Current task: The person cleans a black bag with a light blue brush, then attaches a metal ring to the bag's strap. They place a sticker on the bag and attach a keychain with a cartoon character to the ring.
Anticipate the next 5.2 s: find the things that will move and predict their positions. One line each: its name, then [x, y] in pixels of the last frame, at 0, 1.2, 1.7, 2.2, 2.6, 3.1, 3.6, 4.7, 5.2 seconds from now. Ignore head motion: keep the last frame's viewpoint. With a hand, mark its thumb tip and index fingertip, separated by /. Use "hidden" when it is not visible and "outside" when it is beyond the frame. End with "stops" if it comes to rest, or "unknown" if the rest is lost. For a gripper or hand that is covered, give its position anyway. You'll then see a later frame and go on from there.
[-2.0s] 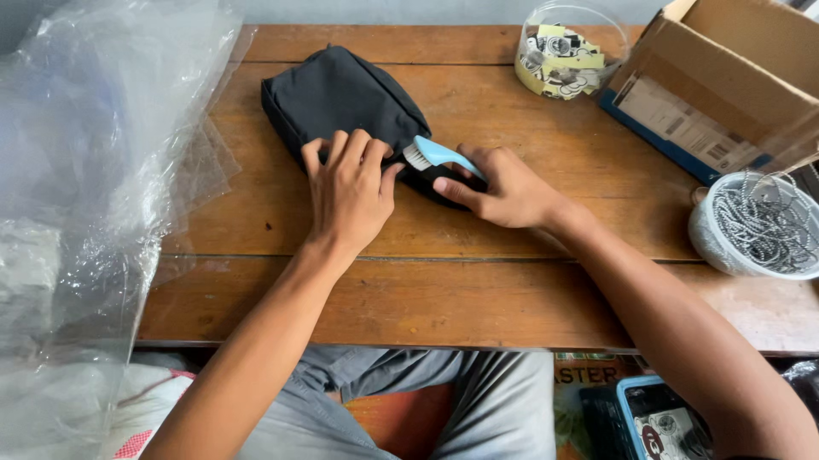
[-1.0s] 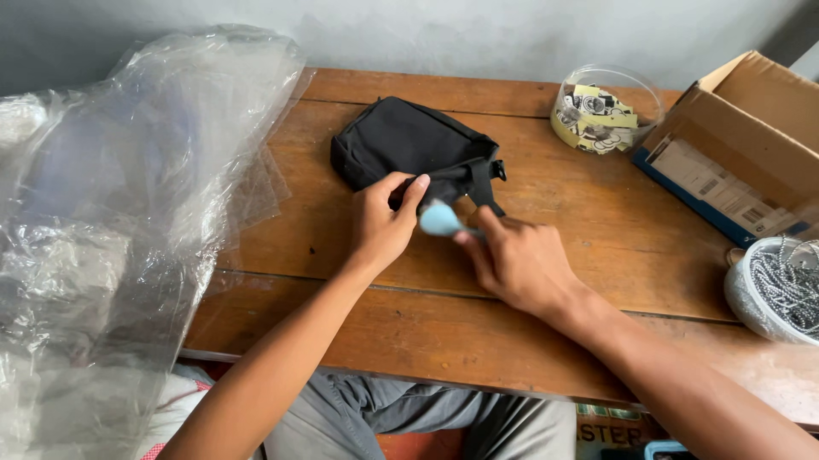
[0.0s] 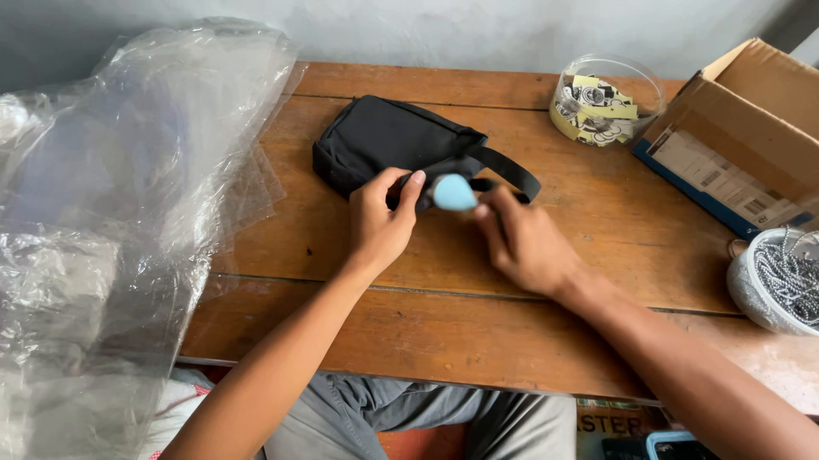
black pouch bag: [394, 147] [399, 149] [400, 157] [400, 172] [427, 192] [439, 194] [438, 194] [433, 140] [445, 152]
light blue brush: [463, 195] [509, 156] [457, 237] [492, 207] [479, 155] [468, 153] [477, 153] [465, 204] [543, 137]
left hand: [418, 175]/[419, 183] [435, 191]/[436, 192] [351, 191]/[352, 172] [368, 216]/[352, 199] [428, 182]/[405, 131] [426, 190]/[414, 148] [421, 188]/[416, 146] [421, 182]/[419, 186] [420, 179]/[418, 189]
right hand: [480, 214]/[480, 206] [518, 171]/[527, 168] [451, 251]/[441, 188] [492, 221]/[492, 193] [496, 174]/[490, 154] [484, 158]/[473, 148] [493, 168]/[486, 151] [483, 224]/[482, 202] [545, 167]/[552, 154]

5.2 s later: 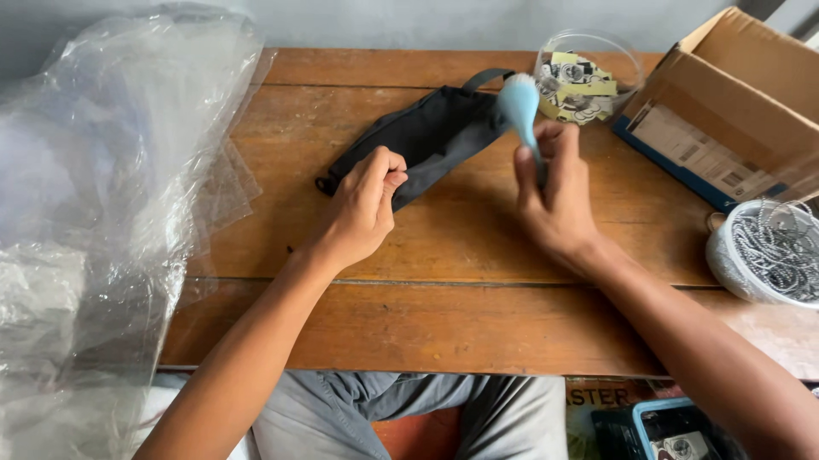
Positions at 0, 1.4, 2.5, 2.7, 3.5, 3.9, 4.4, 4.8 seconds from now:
black pouch bag: [425, 141] [424, 141] [448, 139] [445, 141] [433, 134] [422, 142] [443, 146] [449, 150]
light blue brush: [525, 121] [566, 105] [583, 104] [556, 117] [472, 182] [528, 127] [481, 157] [542, 114]
left hand: [401, 170]/[399, 180] [395, 169]/[396, 176] [399, 179]/[390, 169] [405, 177]/[392, 171] [385, 163]/[392, 168] [397, 172]/[390, 181] [409, 179]/[405, 182] [435, 210]/[415, 196]
right hand: [527, 152]/[534, 138] [558, 129]/[564, 133] [536, 133]/[552, 130] [509, 148]/[567, 116] [481, 195]/[488, 197] [533, 142]/[545, 145] [493, 173]/[498, 179] [527, 137]/[555, 140]

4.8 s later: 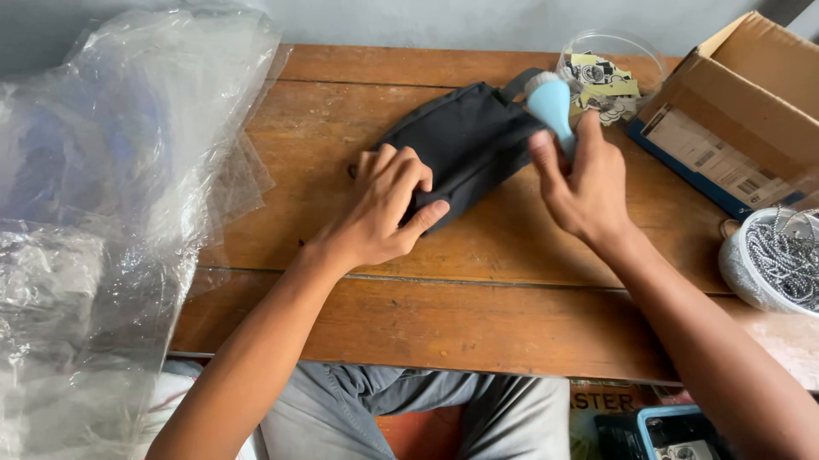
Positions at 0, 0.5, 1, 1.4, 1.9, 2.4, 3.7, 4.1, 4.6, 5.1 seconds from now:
black pouch bag: [461, 148] [467, 167] [453, 158] [436, 174] [427, 174] [421, 173] [392, 149] [371, 145] stops
light blue brush: [555, 115] [561, 116] [478, 190] [565, 115] [549, 129] [546, 145] stops
black shoulder strap with clasps: hidden hidden hidden hidden hidden hidden [566, 169] [498, 214] [495, 230] [493, 243]
left hand: [444, 207]/[425, 193] [429, 193]/[423, 211] [380, 190]/[409, 145] [430, 186]/[416, 183] [419, 169]/[405, 167] [422, 172]/[402, 174] [408, 163]/[391, 161] [456, 206]/[446, 133] [474, 218]/[482, 176] [476, 215]/[476, 190]
right hand: [539, 138]/[566, 141] [534, 146]/[566, 143] [480, 229]/[498, 203] [541, 141]/[582, 139] [562, 150]/[571, 138] [472, 213]/[468, 218] [589, 150]/[574, 161] [504, 192]/[494, 186] [511, 191]/[513, 203] [483, 228]/[483, 208]

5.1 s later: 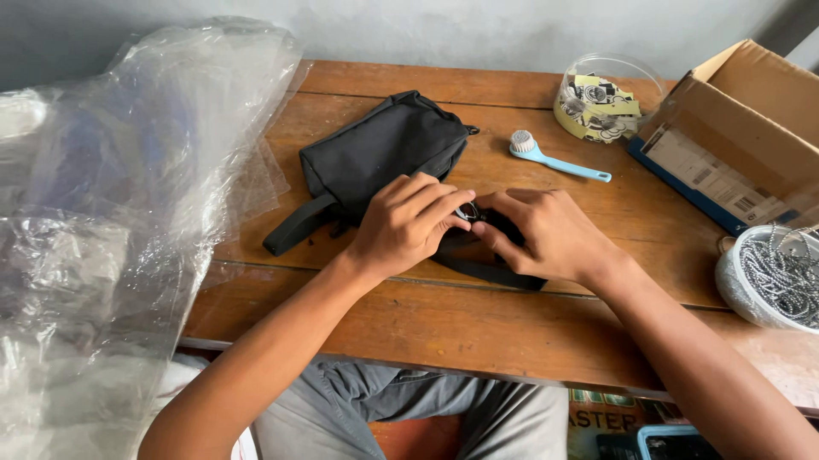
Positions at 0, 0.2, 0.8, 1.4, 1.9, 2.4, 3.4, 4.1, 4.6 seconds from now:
black pouch bag: [381, 153] [381, 153] [381, 153] [373, 159] [394, 177] [392, 181] [381, 198] [379, 193] [381, 191]
black shoulder strap with clasps: [489, 245] [491, 247] [500, 244] [512, 207] [518, 225] [512, 227] [504, 226] [510, 220] [512, 217]
left hand: [473, 218]/[473, 194] [474, 218]/[477, 196] [487, 212]/[493, 193] [472, 152]/[473, 146] [510, 169]/[509, 170] [502, 167]/[508, 158] [497, 164]/[500, 174] [506, 182]/[508, 161] [497, 183]/[496, 189]
right hand: [480, 231]/[480, 213] [482, 227]/[486, 217] [488, 219]/[500, 217] [521, 173]/[535, 172] [520, 170]/[528, 165] [515, 175]/[531, 176] [508, 175]/[509, 163] [522, 172]/[523, 177] [523, 172]/[524, 178]

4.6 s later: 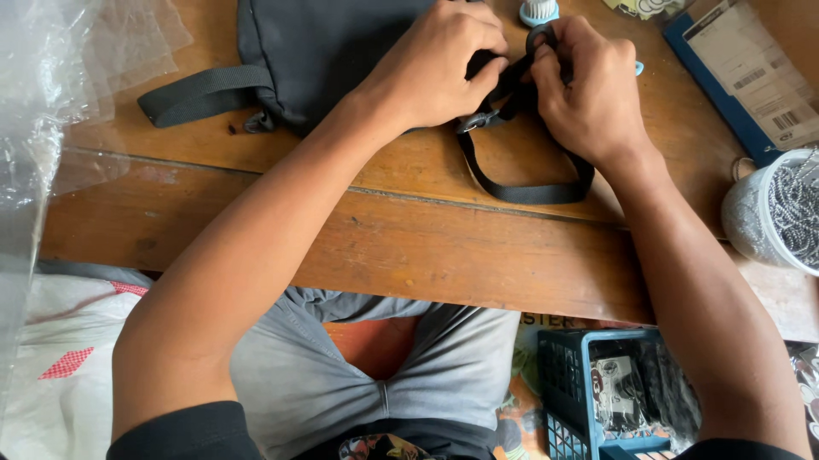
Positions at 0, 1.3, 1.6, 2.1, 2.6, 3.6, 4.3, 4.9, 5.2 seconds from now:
black pouch bag: [335, 54] [340, 37] [342, 44] [324, 19] [373, 28] [386, 21] [429, 24] [422, 3] outside
black shoulder strap with clasps: [514, 112] [510, 128] [506, 135] [517, 114] [585, 87] [600, 101] [593, 87] [567, 68] [565, 64]
left hand: [506, 60]/[501, 69] [530, 18]/[498, 46] [529, 23]/[501, 49] [510, 7]/[489, 23] [315, 123]/[323, 46] [260, 142]/[350, 128] [423, 129]/[417, 124] [463, 102]/[448, 109] [459, 93]/[449, 105]
right hand: [542, 45]/[540, 55] [543, 26]/[519, 26] [531, 41]/[510, 49] [528, 45]/outside [464, 136]/[478, 85] [456, 142]/[438, 76] [465, 127]/[463, 84] [479, 101]/[486, 71] [475, 106]/[489, 88]

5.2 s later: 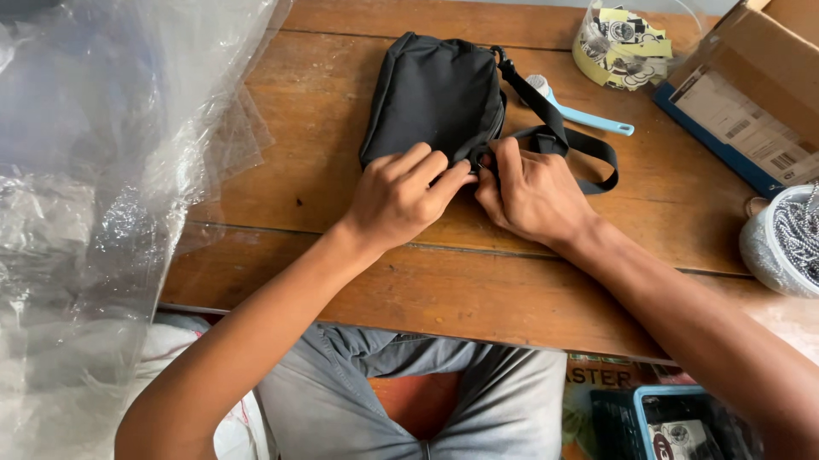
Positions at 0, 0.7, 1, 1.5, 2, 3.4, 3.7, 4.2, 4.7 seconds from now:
black pouch bag: [435, 102] [441, 89] [445, 92] [444, 92] [454, 92] [454, 94] [459, 95] stops
black shoulder strap with clasps: [553, 135] [553, 135] [553, 137] [557, 141] [559, 145] [589, 141] [588, 148] [582, 148] [589, 149]
left hand: [465, 165]/[459, 173] [461, 163]/[450, 172] [460, 169]/[446, 180] [453, 169]/[439, 183] [458, 165]/[441, 188] [456, 183]/[455, 186] [472, 165]/[472, 164] [473, 164]/[481, 163] [472, 165]/[472, 162]
right hand: [485, 172]/[494, 158] [471, 177]/[472, 147] [477, 182]/[471, 153] [473, 185]/[465, 154] [473, 187]/[482, 172] [493, 164]/[499, 177] [495, 156]/[496, 175] [502, 145]/[491, 163] [495, 154]/[496, 157]

